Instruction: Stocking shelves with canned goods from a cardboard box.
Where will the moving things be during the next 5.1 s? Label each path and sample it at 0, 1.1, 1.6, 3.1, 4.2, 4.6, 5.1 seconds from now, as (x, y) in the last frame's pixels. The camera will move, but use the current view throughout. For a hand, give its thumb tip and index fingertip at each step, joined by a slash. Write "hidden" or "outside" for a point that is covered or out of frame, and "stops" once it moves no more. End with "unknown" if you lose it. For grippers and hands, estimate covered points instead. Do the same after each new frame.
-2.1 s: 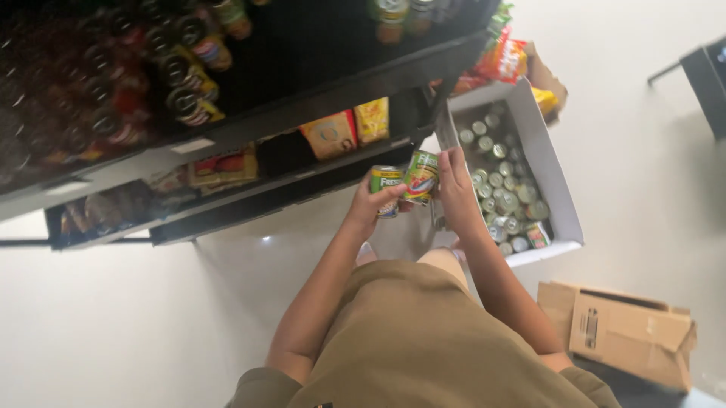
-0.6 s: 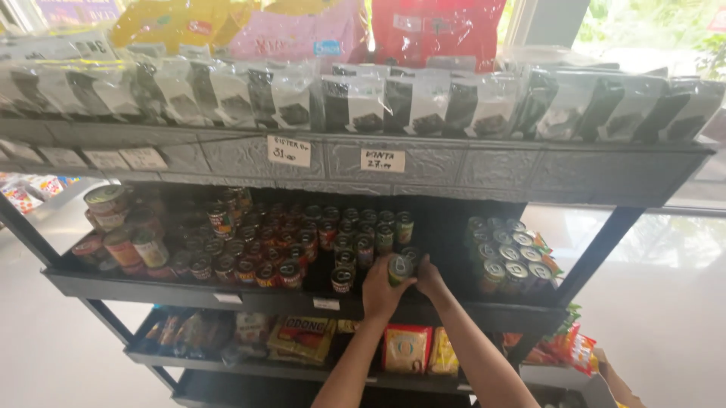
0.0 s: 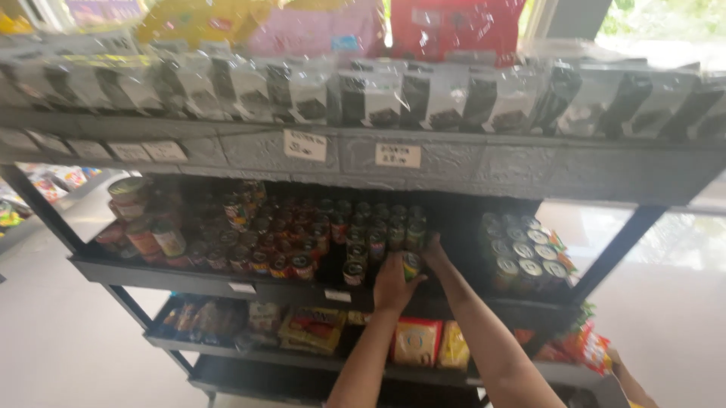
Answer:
green and yellow can: (410, 265) (438, 269) (437, 272) (456, 224) hidden hidden hidden
left hand: (426, 277)/(401, 252) (442, 279)/(436, 256) (441, 284)/(438, 259) (431, 267)/(430, 262) outside outside outside
right hand: (412, 249)/(428, 236) (448, 272)/(455, 262) (443, 270)/(446, 262) (441, 247)/(444, 241) outside outside outside

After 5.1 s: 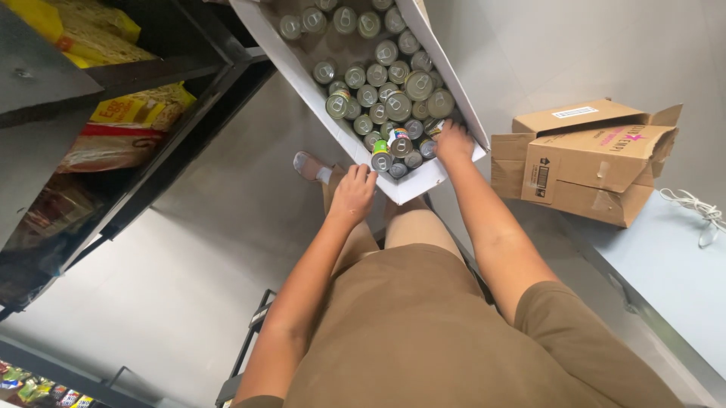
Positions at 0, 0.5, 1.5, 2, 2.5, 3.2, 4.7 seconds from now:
white and blue 555 tuna can: (399, 142) (402, 143) (374, 195) (227, 190) outside outside outside
bright green can: (381, 156) (384, 150) (340, 210) (253, 227) (160, 181) outside outside
green, red and white can: (437, 128) (440, 146) (424, 223) (223, 249) (208, 211) (234, 201) (100, 216)
left hand: (370, 190)/(373, 174) (413, 178)/(409, 130) (346, 229)/(353, 203) (207, 242)/(183, 192) outside outside outside
right hand: (435, 146)/(451, 124) (438, 162)/(452, 137) (410, 190)/(388, 180) (219, 265)/(181, 227) (154, 180)/(113, 135) (175, 164)/(167, 139) (20, 169)/(29, 163)

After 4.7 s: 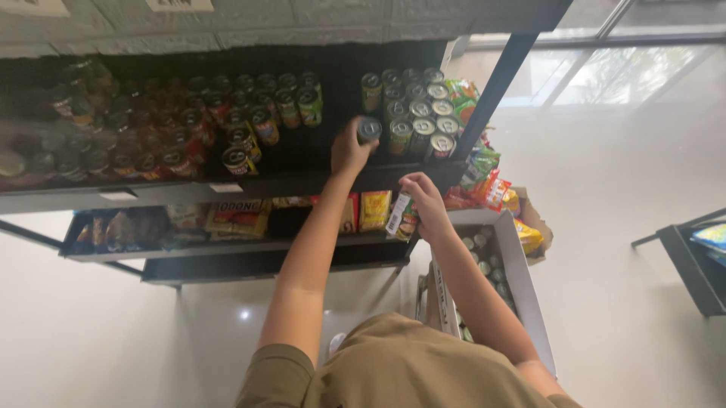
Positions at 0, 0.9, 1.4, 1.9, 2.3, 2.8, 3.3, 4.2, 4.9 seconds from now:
bright green can: (368, 130) (398, 150) (414, 154) (414, 147) (414, 147) (414, 147) (414, 147) hidden hidden
green, red and white can: (402, 215) (427, 182) (434, 186) (417, 172) (364, 134) (366, 124) (370, 120) hidden hidden
left hand: (376, 140)/(359, 116) (405, 161)/(390, 146) (425, 164)/(397, 154) (409, 187)/(405, 160) (372, 139)/(362, 124) (357, 145)/(350, 134) (351, 152)/(350, 144) (441, 339)/(453, 329) (459, 314)/(465, 306)
right hand: (406, 181)/(404, 183) (452, 152)/(448, 156) (456, 159)/(456, 163) (415, 157)/(429, 156) (369, 137)/(363, 121) (367, 142)/(365, 131) (359, 147)/(365, 133) (502, 381)/(497, 373) (531, 364)/(528, 363)

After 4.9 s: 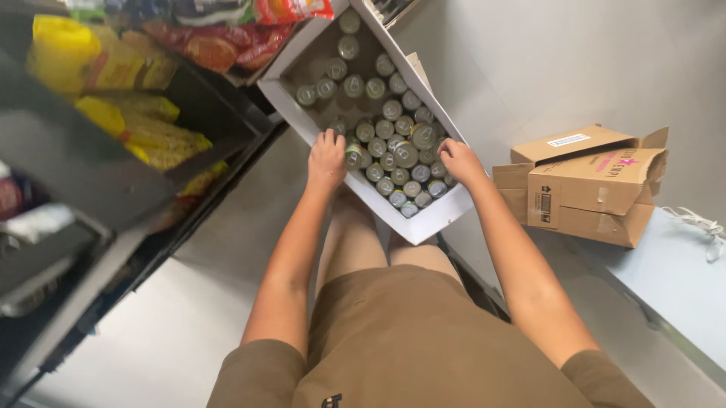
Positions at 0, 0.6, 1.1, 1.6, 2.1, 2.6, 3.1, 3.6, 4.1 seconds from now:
lime green can with barcode: hidden hidden hidden (395, 99) (462, 135) (421, 200) (412, 206) stops
lime green can with barcode: hidden hidden hidden (380, 122) (438, 154) (427, 190) hidden hidden hidden
white and blue 555 tuna can: hidden hidden (343, 128) (334, 132) (342, 128) (353, 147) (345, 187) (364, 201) (365, 193)
dark multicolored can: hidden hidden hidden hidden hidden hidden (405, 120) (381, 119) (380, 125)
left hand: (339, 156)/(341, 144) (348, 148)/(357, 121) (344, 156)/(347, 141) (345, 147)/(343, 122) (341, 139)/(347, 110) (353, 151)/(347, 157) (359, 201)/(346, 175) (376, 215)/(366, 188) (380, 203)/(366, 178)
right hand: (443, 154)/(442, 153) (382, 127)/(366, 103) (366, 135)/(360, 124) (379, 166)/(374, 134) (413, 186)/(433, 168) (401, 221)/(414, 196) (393, 154)/(396, 130) (385, 131)/(390, 108) (395, 110)/(395, 119)

